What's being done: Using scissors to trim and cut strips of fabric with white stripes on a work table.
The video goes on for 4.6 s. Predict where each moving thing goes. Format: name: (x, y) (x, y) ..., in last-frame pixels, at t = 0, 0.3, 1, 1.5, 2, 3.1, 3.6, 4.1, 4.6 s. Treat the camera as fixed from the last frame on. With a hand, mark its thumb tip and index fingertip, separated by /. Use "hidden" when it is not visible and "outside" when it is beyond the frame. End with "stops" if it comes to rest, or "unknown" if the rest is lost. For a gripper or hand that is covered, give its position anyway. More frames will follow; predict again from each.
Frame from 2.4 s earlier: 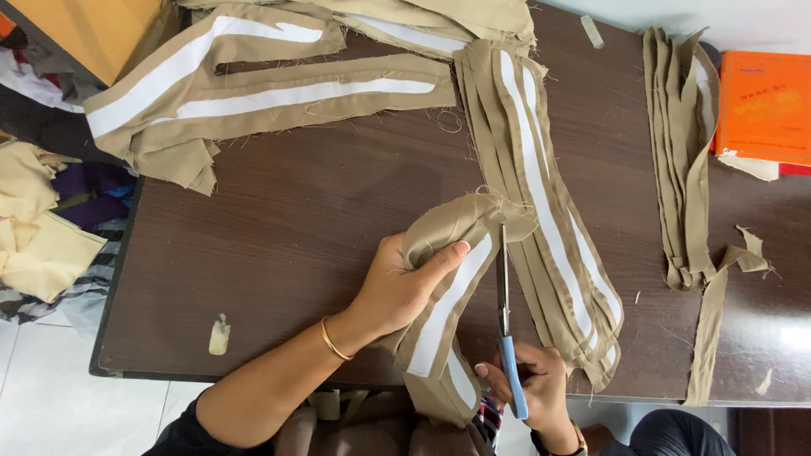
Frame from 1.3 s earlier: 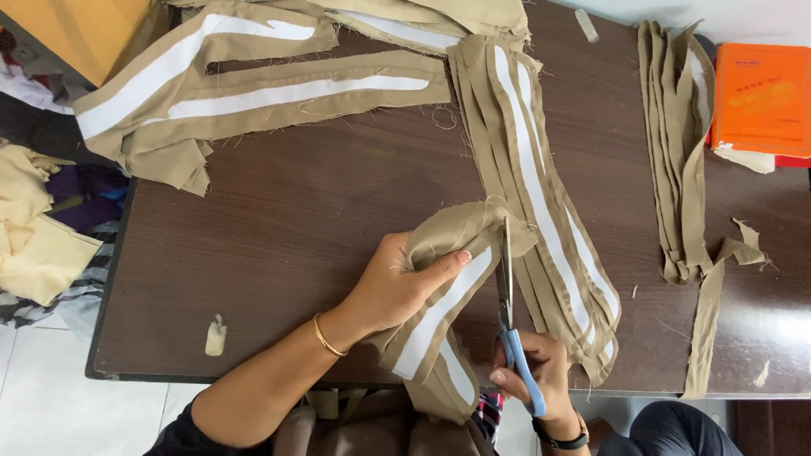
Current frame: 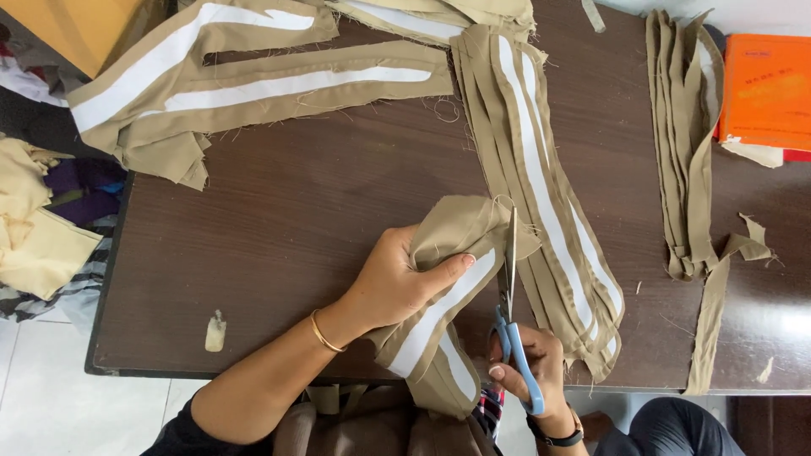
khaki fabric strip with white stripe: (427, 324) (425, 322) (410, 321) (408, 321) (407, 321) stops
left hand: (470, 261)/(427, 278) (469, 262)/(438, 275) (464, 269)/(450, 274) (466, 276)/(459, 270) (464, 278)/(447, 274) (464, 286)/(453, 279) (467, 290)/(492, 237) (466, 290)/(496, 233) (466, 297)/(500, 211)
right hand: (489, 365)/(492, 366) (486, 362)/(502, 373) (487, 362)/(512, 380) (481, 370)/(508, 384) (482, 374)/(513, 389) (483, 380)/(505, 385) (486, 381)/(501, 378) (484, 382)/(504, 386) (496, 389)/(502, 377)

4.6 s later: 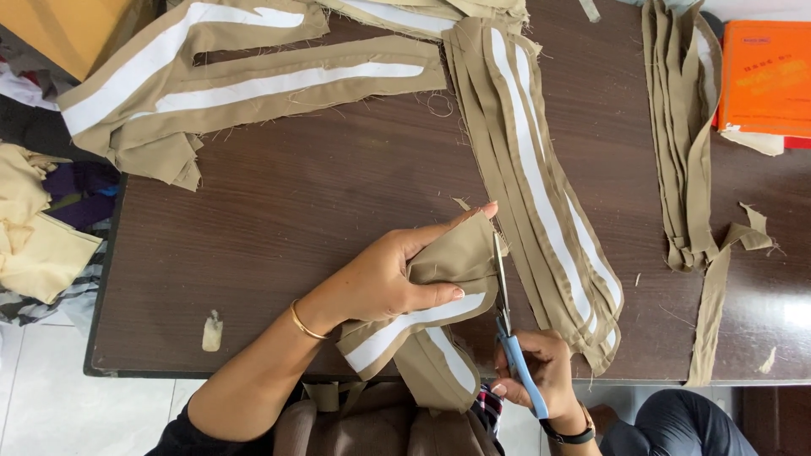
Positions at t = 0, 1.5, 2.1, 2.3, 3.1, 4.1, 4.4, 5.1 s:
blue-handled scissors: (504, 324) (506, 321) (512, 325) (509, 320) (515, 319) (333, 415) (463, 331) (440, 343)
khaki fabric strip with white stripe: (399, 326) (399, 328) (400, 328) (400, 327) (400, 329) hidden hidden (460, 185)
left hand: (460, 294)/(492, 208) (459, 302)/(491, 211) (457, 302)/(496, 220) (460, 303)/(496, 221) (460, 301)/(481, 263) unknown
right hand: (493, 386)/(500, 374) (499, 391)/(503, 374) (504, 393)/(512, 376) (498, 384)/(510, 372) (490, 372)/(516, 375) (371, 449)/(389, 432) (463, 422)/(469, 395) (413, 408)/(430, 385)

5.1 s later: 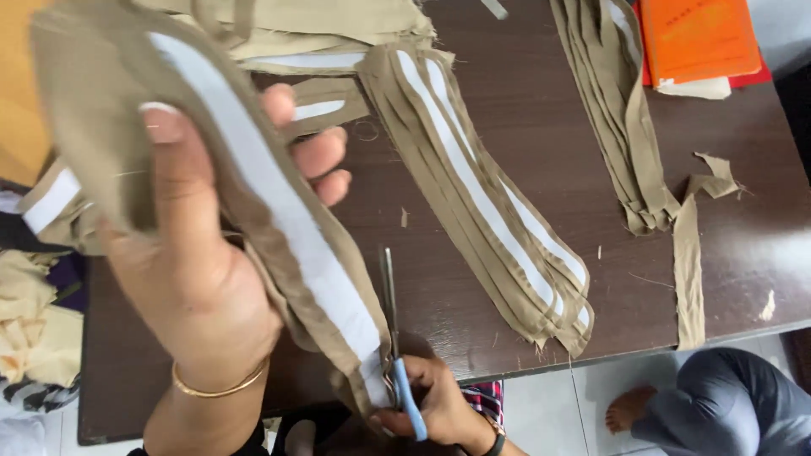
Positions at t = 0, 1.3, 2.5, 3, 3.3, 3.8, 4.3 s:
blue-handled scissors: (394, 351) (592, 257) (520, 310) (449, 356) (529, 339) (589, 261) (565, 261)
khaki fabric strip with white stripe: (272, 203) (469, 190) (459, 186) stops
khaki fabric strip with white stripe: (310, 110) (310, 110) (183, 334) (194, 368) outside (206, 421) hidden
left hand: (157, 107)/(239, 87) (422, 141)/(431, 115) (367, 359)/(376, 311) (323, 310)/(305, 279) outside/(316, 432) (337, 424)/(371, 381) (259, 401)/(311, 362)
right hand: (374, 419)/(390, 394) (539, 291)/(575, 302) (477, 335)/(496, 323) (442, 387)/(469, 381) (499, 386)/(496, 371) (508, 288)/(535, 290) (499, 313)/(513, 316)

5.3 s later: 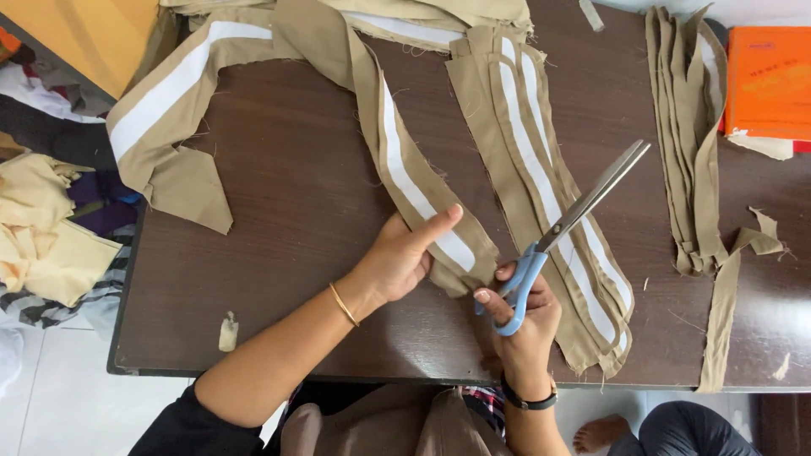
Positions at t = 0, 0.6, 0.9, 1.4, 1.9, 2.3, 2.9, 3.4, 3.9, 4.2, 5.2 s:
blue-handled scissors: (553, 234) (629, 270) (604, 283) (590, 251) (620, 243) (598, 230) (471, 300) (444, 297) (441, 301) (439, 301) (447, 302)
khaki fabric strip with white stripe: (390, 146) (438, 193) (393, 205) (391, 160) (389, 174) (379, 172) (342, 153) (339, 171) (336, 171) (341, 172) (348, 177)
left hand: (457, 213)/(456, 210) (406, 185)/(427, 176) (358, 158)/(364, 117) (400, 185)/(387, 185) (502, 294)/(505, 320) (474, 251)/(483, 258) (393, 175)/(402, 172) (414, 193)/(427, 174) (412, 192)/(427, 172) (412, 192)/(424, 173) (423, 203)/(433, 178)
right hand: (480, 294)/(500, 278) (517, 304)/(548, 303) (505, 315)/(534, 313) (504, 282)/(528, 282) (518, 274)/(545, 278) (510, 259)/(534, 262) (442, 383)/(437, 338) (409, 372)/(420, 345) (406, 357)/(421, 349) (404, 349)/(421, 361) (407, 361)/(423, 358)

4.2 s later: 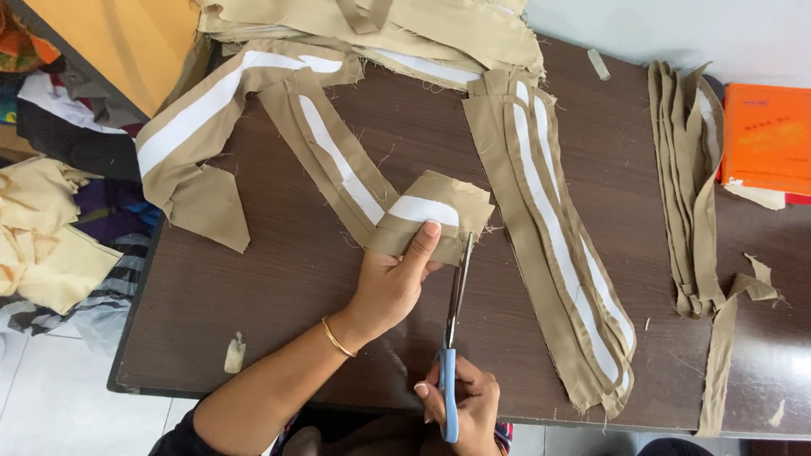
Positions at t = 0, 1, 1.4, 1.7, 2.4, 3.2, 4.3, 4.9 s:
blue-handled scissors: (450, 336) (458, 337) (472, 332) stops
khaki fabric strip with white stripe: (367, 206) (374, 211) (377, 219) stops
left hand: (434, 229)/(445, 210) (444, 240)/(453, 216) (455, 254)/(465, 235) (458, 258)/(467, 241) (457, 254)/(465, 241) (460, 254)/(469, 243) (456, 248)/(464, 254) (455, 245)/(465, 249)
right hand: (413, 383)/(429, 396) (418, 396)/(432, 393) (435, 395)/(441, 380) (433, 389)/(442, 373) (436, 372)/(449, 386) (439, 372)/(452, 392) (438, 376)/(449, 388) (438, 371)/(454, 393)

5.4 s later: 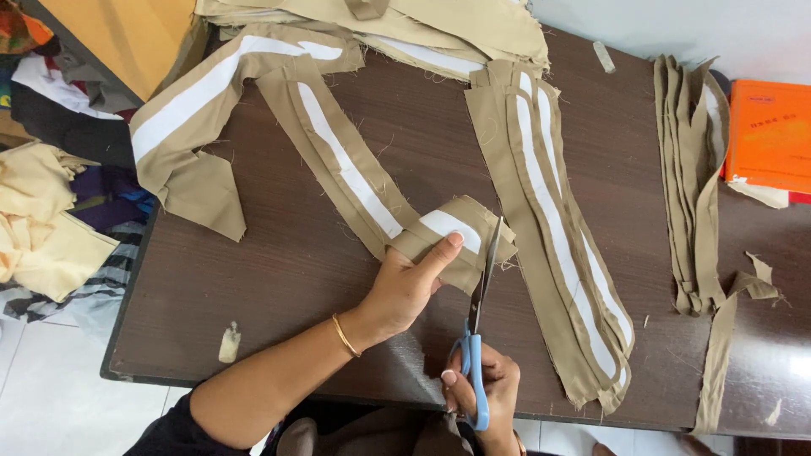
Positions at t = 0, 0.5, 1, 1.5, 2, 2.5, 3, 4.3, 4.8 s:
blue-handled scissors: (474, 318) (476, 320) (475, 325) (473, 331) (475, 339) (491, 334) (492, 329) (480, 349) (478, 350)
khaki fabric strip with white stripe: (375, 208) (378, 207) (378, 206) (377, 207) (379, 209) (388, 215) (394, 210) (380, 217) (402, 181)
left hand: (458, 239)/(470, 226) (458, 236)/(466, 241) (450, 226)/(428, 258) (453, 229)/(440, 253) (459, 238)/(463, 254) (475, 258)/(451, 279) (477, 261)/(468, 278) (453, 279)/(427, 286) (458, 248)/(418, 255)
right hand: (439, 370)/(453, 385) (446, 363)/(466, 387) (446, 368)/(468, 390) (444, 376)/(468, 399) (446, 389)/(469, 408) (468, 401)/(465, 385) (461, 380)/(469, 393) (452, 397)/(476, 415) (449, 400)/(470, 418)

